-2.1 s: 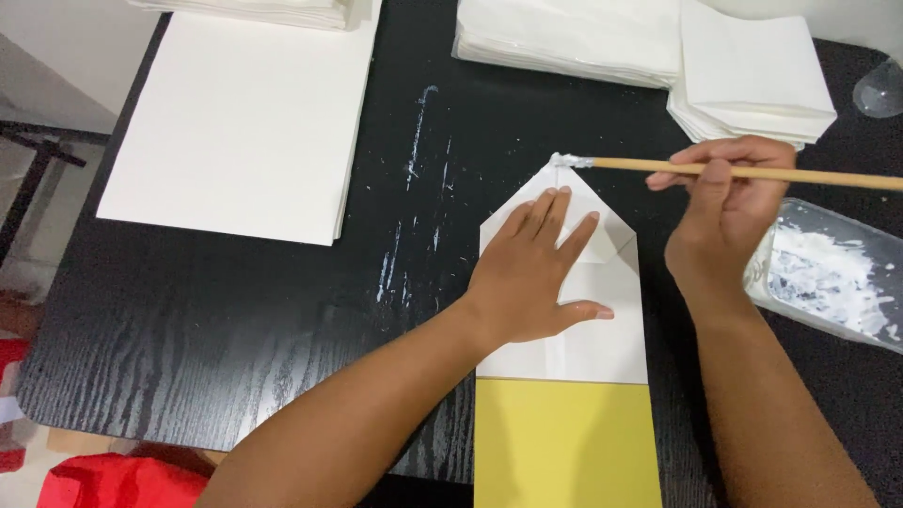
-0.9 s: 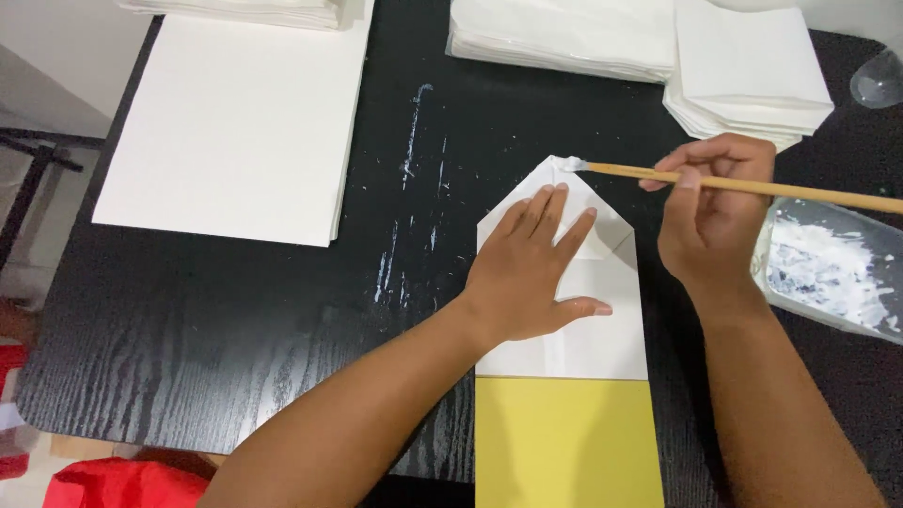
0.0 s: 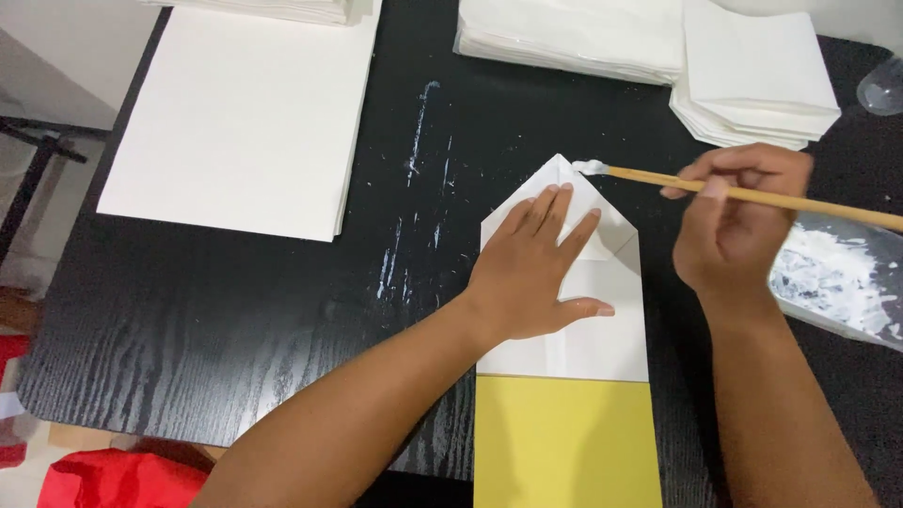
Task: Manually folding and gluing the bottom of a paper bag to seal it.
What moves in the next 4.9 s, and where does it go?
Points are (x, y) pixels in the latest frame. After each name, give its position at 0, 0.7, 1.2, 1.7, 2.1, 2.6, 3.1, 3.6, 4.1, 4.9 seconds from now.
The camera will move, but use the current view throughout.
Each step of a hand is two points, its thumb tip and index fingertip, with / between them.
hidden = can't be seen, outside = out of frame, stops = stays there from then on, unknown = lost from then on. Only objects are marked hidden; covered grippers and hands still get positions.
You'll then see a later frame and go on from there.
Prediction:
white paper bag: (562, 282) (563, 281) (563, 281) (572, 281) (577, 287) (575, 286) (564, 281) (568, 299) (569, 306) (571, 312)
yellow cardboard template: (564, 421) (564, 421) (564, 421) (564, 421) (564, 421) (564, 421) (564, 421) (555, 444) stops
wooden glue brush: (755, 196) (770, 201) (780, 203) outside outside outside outside stops
left hand: (611, 309)/(596, 210) (586, 263)/(585, 221) (580, 262)/(582, 226) (590, 264)/(580, 225) (583, 266)/(574, 243) (569, 252)/(562, 226) (558, 236)/(515, 162) (568, 247)/(543, 175) (580, 253)/(573, 198) (579, 257)/(585, 206)
right hand: (714, 173)/(721, 164) (729, 177)/(736, 170) (760, 178)/(764, 170) outside outside outside (578, 256)/(627, 194) (589, 258)/(611, 185) (587, 248)/(610, 172) (592, 243)/(600, 209)

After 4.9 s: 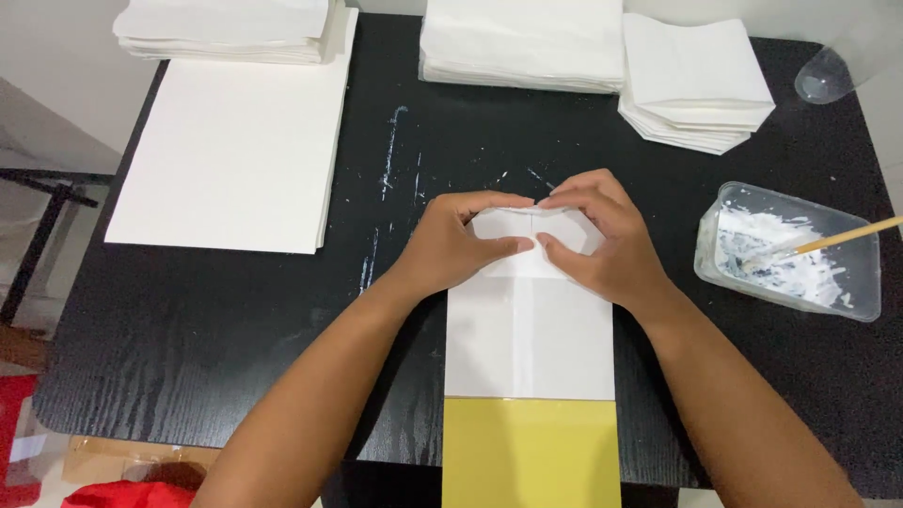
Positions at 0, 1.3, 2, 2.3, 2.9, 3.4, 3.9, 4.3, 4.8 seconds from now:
left hand: (528, 249)/(532, 203) (520, 249)/(511, 188) (497, 210)/(507, 191) (488, 203)/(506, 190) (512, 238)/(500, 187) (516, 259)/(514, 184) (514, 255)/(519, 184) (513, 255)/(519, 184) (490, 211)/(509, 186)
right hand: (545, 238)/(547, 206) (541, 236)/(553, 213) (548, 225)/(562, 197) (545, 230)/(559, 197) (541, 234)/(557, 195) (544, 232)/(566, 185) (548, 232)/(565, 182) (562, 220)/(576, 172) (549, 234)/(575, 174)

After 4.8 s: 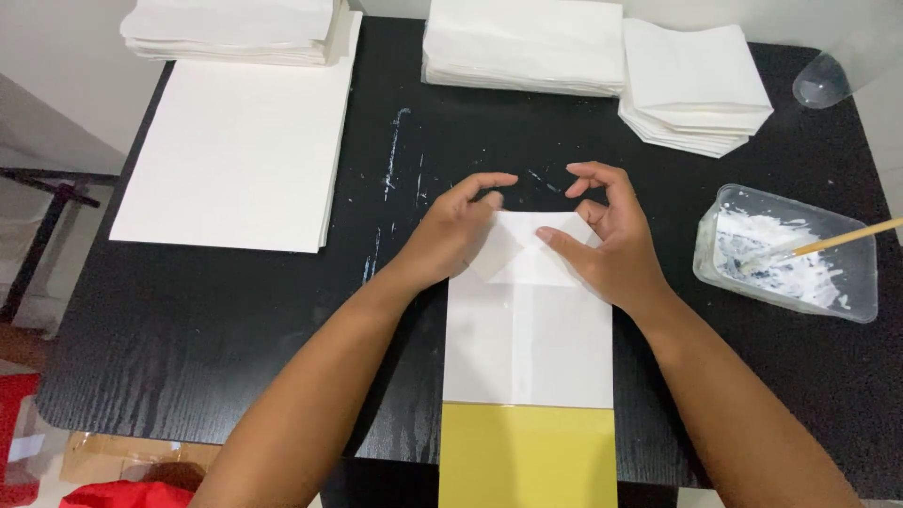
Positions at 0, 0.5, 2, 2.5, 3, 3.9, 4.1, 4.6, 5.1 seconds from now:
left hand: (492, 211)/(511, 187) (492, 222)/(508, 187) (522, 249)/(520, 190) (527, 272)/(533, 198) (490, 212)/(520, 195) (524, 249)/(532, 195) (500, 221)/(526, 198) (499, 210)/(520, 186) (520, 313)/(530, 198)
right hand: (550, 235)/(576, 176) (560, 220)/(562, 183) (551, 241)/(546, 195) (560, 235)/(549, 193) (550, 247)/(550, 194) (554, 239)/(548, 199) (575, 221)/(558, 197) (563, 242)/(554, 201) (570, 240)/(563, 200)

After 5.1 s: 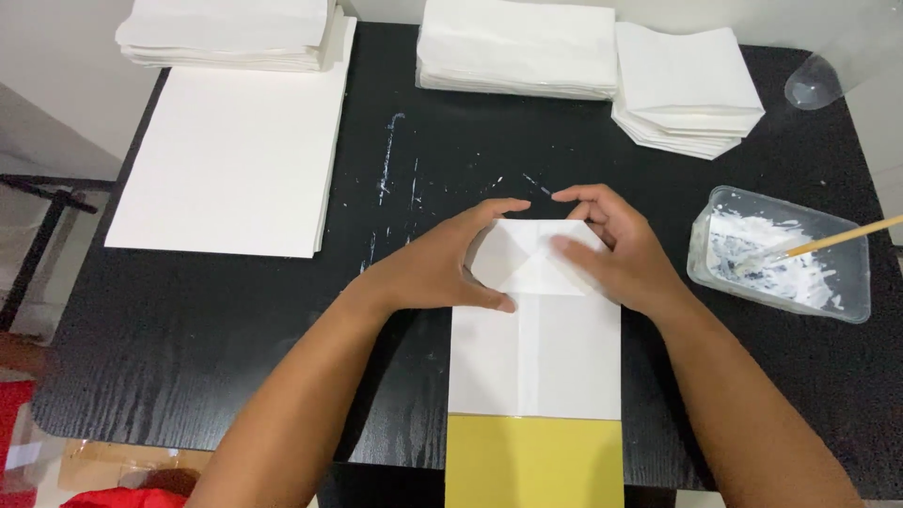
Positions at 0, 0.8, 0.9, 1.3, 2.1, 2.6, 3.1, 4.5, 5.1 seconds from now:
white paper bag: (535, 315) (534, 319) (534, 321) (546, 339) (702, 155) (639, 135) (638, 139) (802, 71) (698, 70)
yellow cardboard template: (533, 449) (533, 453) (532, 454) (539, 469) (469, 182) (426, 159) (427, 156) (368, 38) (370, 53)
left hand: (515, 315)/(524, 201) (517, 274)/(524, 214) (515, 257)/(523, 211) (533, 249)/(537, 208) (403, 175)/(401, 134) (370, 157)/(360, 118) (375, 157)/(370, 132) (240, 106)/(224, 92) (247, 97)/(225, 109)
right hand: (564, 242)/(557, 202) (560, 262)/(548, 253) (556, 263)/(548, 251) (558, 265)/(553, 219) (845, 159)/(875, 166) (762, 151)/(763, 157) (756, 151)/(758, 160) (846, 135)/(887, 106) (712, 88)/(719, 107)

